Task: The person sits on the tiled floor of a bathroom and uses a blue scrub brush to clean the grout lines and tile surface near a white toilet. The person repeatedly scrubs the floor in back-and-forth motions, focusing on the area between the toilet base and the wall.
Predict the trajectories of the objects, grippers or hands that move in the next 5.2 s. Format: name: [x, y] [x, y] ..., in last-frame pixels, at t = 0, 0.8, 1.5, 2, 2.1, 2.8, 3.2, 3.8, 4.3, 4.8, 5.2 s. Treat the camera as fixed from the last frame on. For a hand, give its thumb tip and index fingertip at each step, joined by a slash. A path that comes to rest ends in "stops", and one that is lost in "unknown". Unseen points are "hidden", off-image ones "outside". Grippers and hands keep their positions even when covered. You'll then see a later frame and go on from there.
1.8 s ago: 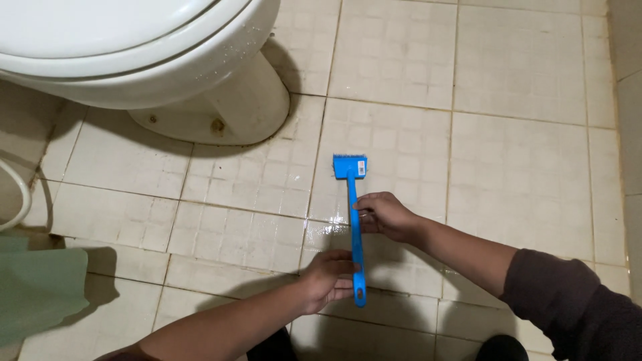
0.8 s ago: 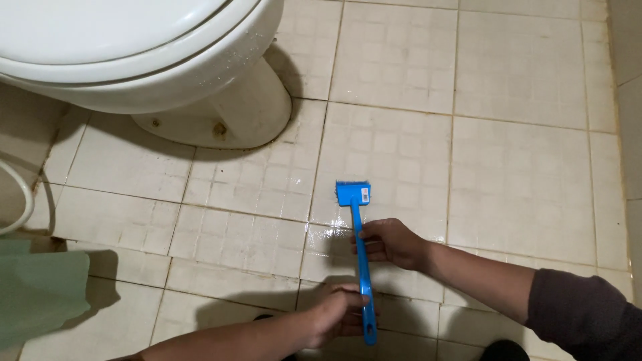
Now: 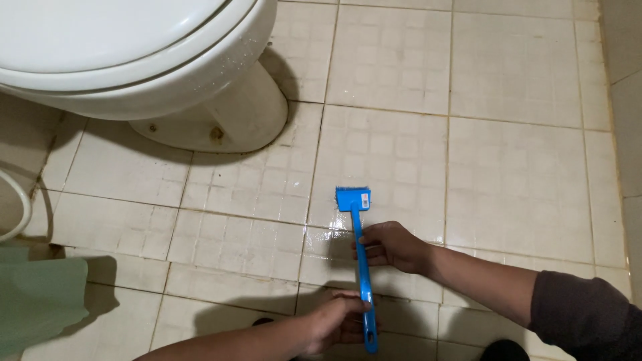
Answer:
blue long-handled scrub brush: [362, 258] [363, 260] [363, 251] [359, 225] [360, 232] [361, 220] [364, 242] [362, 221] [364, 260] [360, 241] [359, 244]
left hand: [366, 305]/[371, 307] [367, 307]/[372, 309] [366, 296]/[373, 297] [361, 268]/[367, 269] [362, 274]/[368, 276] [361, 260]/[367, 262] [370, 284]/[375, 286] [365, 262]/[370, 266] [368, 308]/[366, 301] [363, 280]/[363, 274] [362, 292]/[359, 284]
right hand: [363, 236]/[354, 237] [364, 237]/[357, 240] [365, 230]/[357, 232] [361, 207]/[354, 209] [362, 213]/[354, 215] [364, 201]/[357, 204] [364, 220]/[356, 224] [363, 203]/[356, 207] [363, 239]/[356, 240] [359, 219]/[352, 221] [360, 224]/[352, 228]

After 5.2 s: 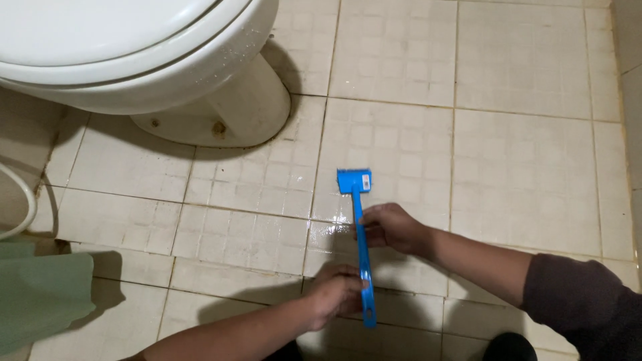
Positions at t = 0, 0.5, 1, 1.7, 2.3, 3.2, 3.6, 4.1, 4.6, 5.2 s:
blue long-handled scrub brush: [361, 238] [358, 224] [362, 214] [363, 233] [382, 234] [382, 224] [326, 217] [323, 219] [329, 242] [330, 235]
left hand: [365, 286]/[362, 277] [356, 267]/[359, 265] [361, 257]/[364, 253] [367, 276]/[369, 266] [380, 272]/[384, 271] [383, 262]/[385, 260] [333, 254]/[338, 253] [330, 257]/[336, 254] [342, 285]/[346, 284] [340, 270]/[346, 266]
right hand: [361, 218]/[354, 222] [362, 208]/[359, 211] [364, 196]/[359, 196] [360, 212]/[359, 213] [383, 212]/[384, 216] [387, 202]/[383, 204] [324, 197]/[323, 200] [322, 200]/[319, 200] [326, 222]/[322, 225] [329, 215]/[327, 218]

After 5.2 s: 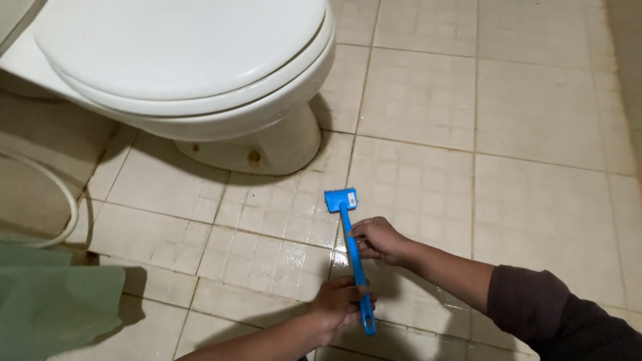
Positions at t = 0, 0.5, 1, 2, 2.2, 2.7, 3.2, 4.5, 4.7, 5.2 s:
blue long-handled scrub brush: [353, 252] [413, 263] [450, 276] [375, 257] [376, 256] [412, 259] [423, 258] [443, 275] [419, 269] [383, 257]
left hand: [362, 286]/[366, 283] [413, 300]/[416, 299] [442, 311]/[445, 307] [374, 297]/[378, 290] [375, 297]/[378, 291] [411, 311]/[407, 290] [422, 313]/[414, 290] [432, 317]/[434, 310] [412, 310]/[414, 304] [383, 300]/[388, 292]
right hand: [353, 232]/[350, 235] [417, 241]/[412, 244] [456, 252]/[455, 256] [377, 236]/[375, 239] [377, 236]/[377, 240] [414, 240]/[412, 244] [427, 239]/[424, 240] [454, 253]/[451, 257] [428, 245]/[424, 249] [384, 234]/[381, 237]

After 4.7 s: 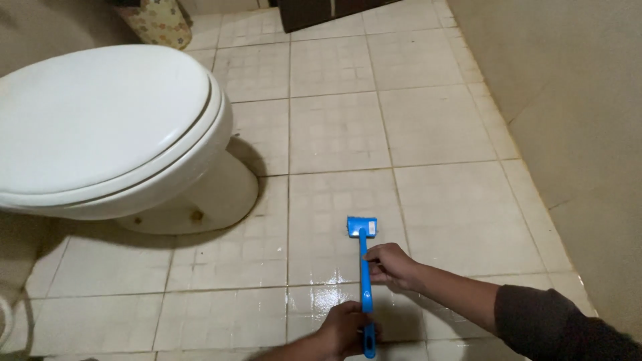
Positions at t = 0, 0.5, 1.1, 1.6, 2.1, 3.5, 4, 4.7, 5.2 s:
blue long-handled scrub brush: [365, 278] [331, 274] [380, 267] [371, 261] [327, 272] [322, 280] [317, 245] [414, 258] [384, 255]
left hand: [368, 317]/[370, 312] [337, 314]/[342, 306] [377, 306]/[378, 295] [376, 299]/[378, 296] [331, 308]/[336, 304] [333, 329]/[335, 322] [325, 276]/[328, 274] [411, 291]/[415, 291] [382, 291]/[389, 288]
right hand: [367, 254]/[365, 259] [328, 254]/[327, 257] [382, 246]/[379, 249] [372, 240]/[369, 244] [327, 251]/[329, 256] [319, 259]/[317, 264] [315, 226]/[312, 228] [419, 241]/[416, 246] [386, 235]/[383, 238]

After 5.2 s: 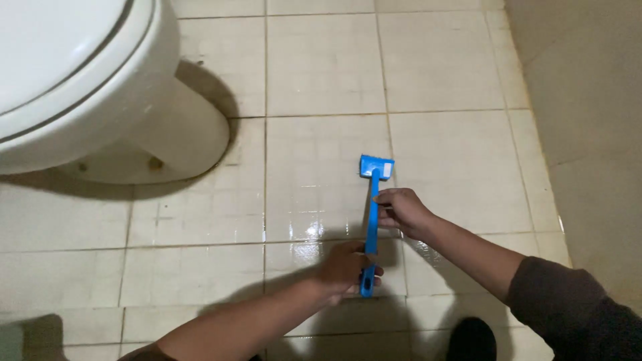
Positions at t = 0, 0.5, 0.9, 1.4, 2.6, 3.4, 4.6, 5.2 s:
blue long-handled scrub brush: [373, 219] [303, 231] [351, 213] [396, 210] [312, 201] [311, 210] [317, 221] [314, 224]
left hand: [369, 259]/[377, 254] [315, 272]/[320, 265] [354, 257]/[359, 249] [399, 246]/[402, 245] [321, 239]/[326, 234] [319, 244]/[324, 240] [324, 258]/[328, 254] [320, 260]/[326, 256]
right hand: [377, 197]/[374, 200] [299, 210]/[298, 213] [352, 193]/[352, 197] [399, 188]/[393, 190] [311, 180]/[306, 183] [309, 187]/[305, 190] [315, 198]/[310, 201] [313, 200]/[309, 204]

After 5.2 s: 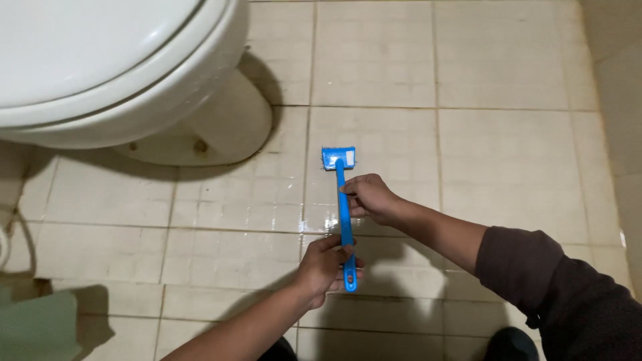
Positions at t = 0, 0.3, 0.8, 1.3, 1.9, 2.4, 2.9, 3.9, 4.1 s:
blue long-handled scrub brush: [344, 211] [392, 207] [429, 214] [362, 212] [350, 208] [422, 211] [433, 232] [419, 186] [416, 191]
left hand: [348, 247]/[354, 244] [392, 244]/[395, 241] [428, 250]/[429, 249] [366, 253]/[370, 248] [354, 244]/[358, 245] [422, 246]/[424, 248] [433, 271]/[434, 274] [419, 229]/[420, 231] [417, 235]/[416, 240]
right hand: [344, 187]/[340, 191] [395, 184]/[390, 189] [433, 190]/[429, 194] [363, 188]/[359, 193] [350, 184]/[346, 187] [425, 187]/[419, 189] [433, 208]/[432, 211] [421, 167]/[419, 169] [418, 172]/[415, 175]

